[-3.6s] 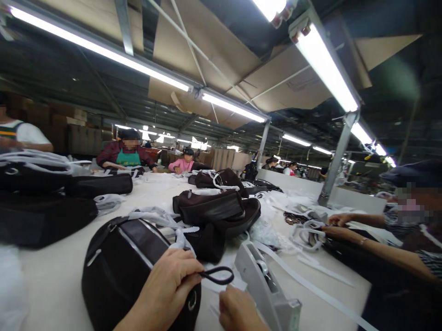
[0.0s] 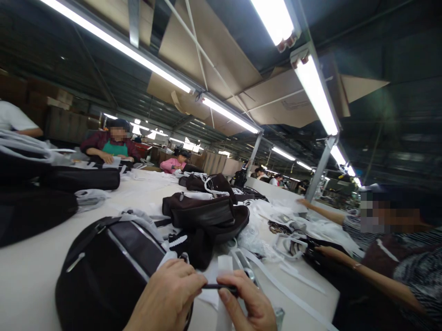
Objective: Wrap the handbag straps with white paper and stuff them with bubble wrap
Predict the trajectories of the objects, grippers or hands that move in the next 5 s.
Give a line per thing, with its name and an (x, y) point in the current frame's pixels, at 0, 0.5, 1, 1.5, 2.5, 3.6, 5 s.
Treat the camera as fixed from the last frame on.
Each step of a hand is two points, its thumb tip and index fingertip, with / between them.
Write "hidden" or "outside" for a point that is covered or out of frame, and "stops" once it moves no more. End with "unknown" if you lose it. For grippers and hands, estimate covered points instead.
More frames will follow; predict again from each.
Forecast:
black handbag with silver zipper: (114, 276) (113, 275) (115, 278) (114, 280) (115, 283) (111, 279) (125, 271)
white paper strip: (224, 287) (237, 289) (241, 293) (236, 291) (218, 291) (201, 280) (231, 292)
left hand: (195, 284)/(206, 295) (203, 285)/(209, 301) (204, 290)/(209, 310) (204, 290)/(211, 309) (205, 291)/(209, 309) (188, 297)/(201, 288) (200, 294)/(213, 292)
right hand: (224, 292)/(217, 285) (243, 283)/(235, 282) (246, 299)/(245, 282) (250, 299)/(239, 290) (221, 298)/(214, 288) (203, 284)/(192, 266) (221, 285)/(213, 285)

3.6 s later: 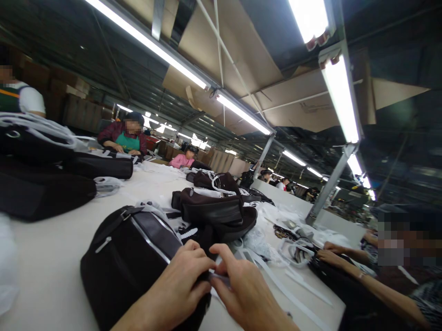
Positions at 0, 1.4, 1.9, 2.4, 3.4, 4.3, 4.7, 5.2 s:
black handbag with silver zipper: (135, 262) (147, 257) (142, 257) (140, 264) (138, 269) (140, 270) (138, 271) (146, 263)
white paper strip: (218, 274) (247, 290) hidden hidden (221, 273) (220, 278) (221, 278) (240, 273)
left hand: (205, 288)/(218, 282) (216, 287)/(229, 287) (214, 283)/(228, 284) (216, 278)/(219, 286) (215, 282)/(222, 280) (215, 278)/(217, 284) (216, 280)/(217, 288) (220, 275)/(219, 285)
right hand: (219, 278)/(208, 259) (237, 282)/(228, 280) unknown

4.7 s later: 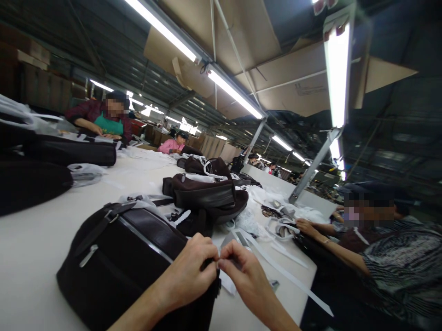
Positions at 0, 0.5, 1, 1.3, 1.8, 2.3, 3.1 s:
black handbag with silver zipper: (128, 267) (135, 258) (135, 257) (136, 258) (133, 262) (126, 261) (128, 257)
white paper strip: (218, 264) (238, 257) (239, 257) (239, 259) (237, 254) (231, 252) (237, 254)
right hand: (220, 262)/(222, 267) (254, 240)/(255, 246) (257, 264)/(261, 270) (269, 263)/(274, 272) (259, 301)/(258, 314) (220, 260)/(222, 278) (223, 263)/(228, 257)

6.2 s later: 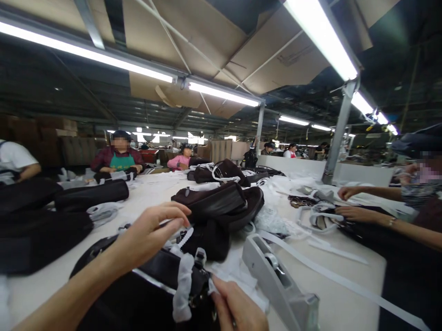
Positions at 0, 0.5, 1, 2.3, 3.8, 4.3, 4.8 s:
black handbag with silver zipper: hidden (149, 287) (146, 295) (123, 309) outside outside hidden
white paper strip: hidden (220, 281) (220, 276) (214, 279) (232, 274) hidden hidden
left hand: (185, 222)/(190, 236) (210, 273)/(220, 276) (212, 266)/(217, 269) (208, 274)/(220, 286) (107, 262)/(100, 237) (24, 254)/(10, 236) (106, 248)/(105, 235)

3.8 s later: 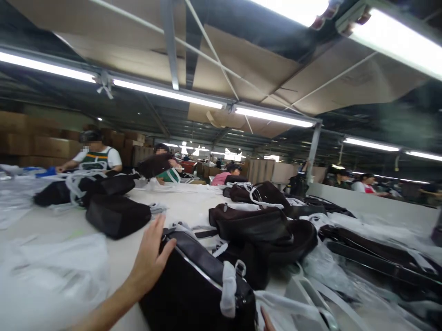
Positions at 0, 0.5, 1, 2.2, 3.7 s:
black handbag with silver zipper: (193, 285) (161, 251) (105, 180) stops
black handbag with white-wrapped straps: (249, 225) (249, 225) (248, 224) (209, 277) (209, 286)
left hand: (172, 244)/(168, 225) (139, 221)/(131, 208) (166, 234)/(164, 225) (176, 292)/(180, 274) (160, 279)/(164, 273)

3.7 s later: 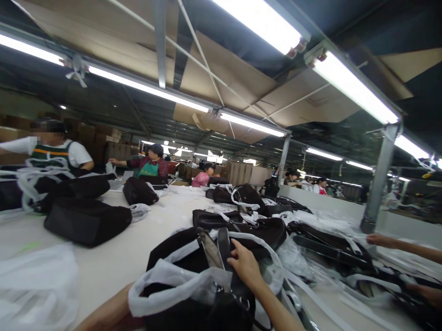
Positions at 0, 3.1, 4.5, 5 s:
black handbag with white-wrapped straps: (197, 285) hidden outside outside
right hand: (229, 261)/(228, 243) outside unknown

